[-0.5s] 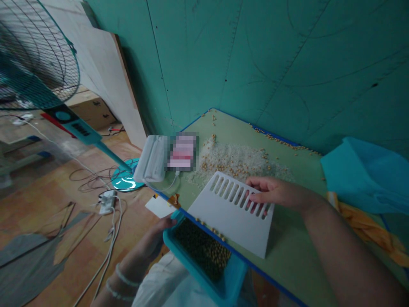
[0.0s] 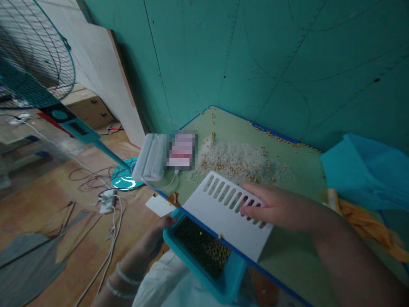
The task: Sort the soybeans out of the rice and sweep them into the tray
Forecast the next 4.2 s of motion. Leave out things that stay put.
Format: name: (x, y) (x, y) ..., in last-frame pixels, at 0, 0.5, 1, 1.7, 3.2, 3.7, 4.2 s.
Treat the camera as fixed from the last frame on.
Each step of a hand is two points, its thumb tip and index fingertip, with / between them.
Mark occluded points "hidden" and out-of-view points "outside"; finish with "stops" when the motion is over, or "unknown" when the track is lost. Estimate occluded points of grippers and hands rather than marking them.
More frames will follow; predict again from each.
white slotted plastic scraper: (230, 213) (232, 210) (286, 183) (276, 184) (276, 201) (273, 202) (270, 205)
teal tray of beans: (203, 252) (202, 248) (209, 254) (210, 254) (211, 259) stops
left hand: (177, 220)/(187, 217) (175, 222)/(182, 221) (181, 226)/(186, 226) (185, 224)/(194, 213) (181, 228)/(189, 213) unknown
right hand: (241, 212)/(238, 208) (262, 218)/(256, 216) (297, 183)/(286, 176) (286, 184)/(279, 175) (286, 198)/(282, 192) (282, 200)/(276, 191) (280, 201)/(274, 193)

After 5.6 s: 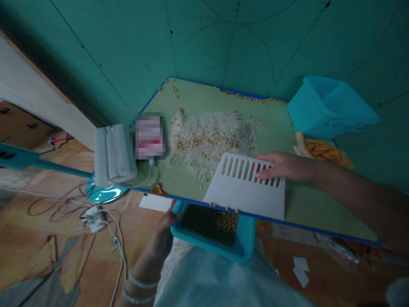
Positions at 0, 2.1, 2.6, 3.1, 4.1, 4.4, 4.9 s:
white slotted plastic scraper: (248, 185) (247, 183) (242, 196) (252, 164) (224, 125) (221, 137) (221, 149)
teal tray of beans: (213, 228) (209, 227) (209, 225) (209, 226) (207, 228) (208, 227) (205, 225)
left hand: (180, 214)/(188, 202) (178, 215)/(183, 191) (177, 214)/(183, 195) (176, 214)/(182, 193) (175, 217)/(179, 193) (176, 216)/(183, 197) (175, 214)/(181, 196)
right hand: (255, 177)/(252, 175) (262, 185)/(260, 186) (260, 198)/(260, 201) (262, 164)/(260, 163) (231, 118)/(229, 118) (229, 131)/(227, 130) (231, 148)/(230, 147)

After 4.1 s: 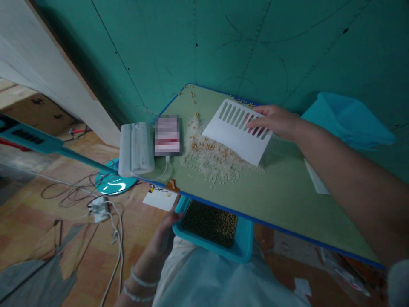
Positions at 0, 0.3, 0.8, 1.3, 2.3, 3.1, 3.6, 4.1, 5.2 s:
white slotted plastic scraper: (239, 130) (235, 142) (235, 152) (286, 158) (284, 183) (274, 195) (266, 202) (265, 171) (248, 174)
left hand: (184, 213)/(188, 191) (184, 212)/(191, 195) (183, 210)/(190, 194) (183, 210)/(188, 193) (190, 207)/(195, 193) (192, 209)/(200, 199) (190, 209)/(198, 199) (186, 208)/(191, 191) (183, 208)/(190, 195)
right hand: (247, 124)/(244, 124) (244, 136)/(241, 135) (245, 152)/(243, 152) (299, 155)/(296, 153) (295, 173)/(291, 172) (284, 185)/(280, 184) (280, 193)/(278, 194) (274, 165)/(273, 163) (257, 165)/(256, 165)

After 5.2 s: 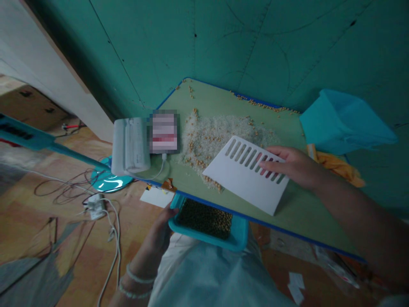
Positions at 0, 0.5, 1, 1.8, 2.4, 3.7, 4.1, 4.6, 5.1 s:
white slotted plastic scraper: (248, 173) (240, 180) (238, 182) (236, 184) (235, 185) (258, 152) (247, 147) (226, 148) (210, 140)
teal tray of beans: (208, 222) (207, 221) (207, 221) (205, 219) (205, 220) (205, 220) (205, 220) (202, 220) (199, 221)
left hand: (180, 208)/(188, 195) (179, 207)/(187, 195) (178, 207)/(186, 196) (177, 207)/(185, 195) (177, 208)/(185, 197) (177, 208)/(185, 197) (177, 209)/(185, 198) (173, 208)/(180, 196) (169, 209)/(177, 196)
right hand: (258, 165)/(257, 164) (250, 170)/(249, 169) (248, 173)/(247, 172) (245, 175)/(244, 173) (244, 176)/(242, 175) (267, 148)/(265, 148) (260, 145)/(256, 144) (236, 146)/(233, 144) (222, 134)/(215, 139)

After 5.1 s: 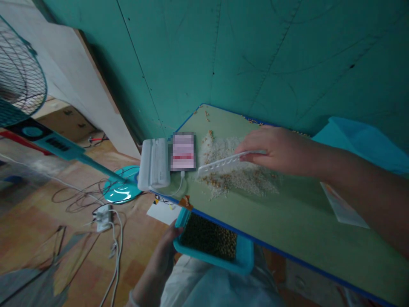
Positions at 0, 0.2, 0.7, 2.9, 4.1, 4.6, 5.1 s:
white slotted plastic scraper: (230, 162) (227, 159) (220, 160) hidden (237, 173) (232, 174) (232, 175)
left hand: (184, 226)/(191, 212) (182, 228)/(189, 212) (188, 225)/(192, 207) (184, 230)/(194, 224) (182, 228)/(189, 215) (177, 226)/(183, 211) (179, 226)/(186, 216)
right hand: (241, 157)/(234, 160) (241, 154)/(234, 157) (236, 145)/(228, 152) unknown

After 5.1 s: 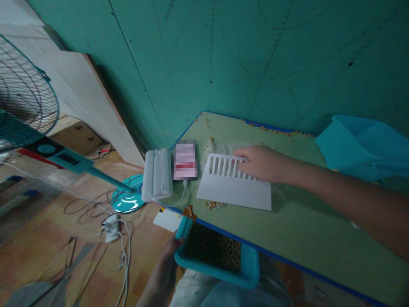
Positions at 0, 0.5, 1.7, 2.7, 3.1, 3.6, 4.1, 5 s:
white slotted plastic scraper: (235, 182) (236, 183) (231, 194) (230, 198) (231, 199) (231, 199) (232, 202) (250, 242)
right hand: (240, 165)/(236, 169) (240, 166)/(235, 170) (235, 175)/(230, 180) (233, 180)/(228, 183) (234, 181)/(230, 185) (236, 181)/(231, 185) (240, 183)/(233, 188) (292, 236)/(269, 244)

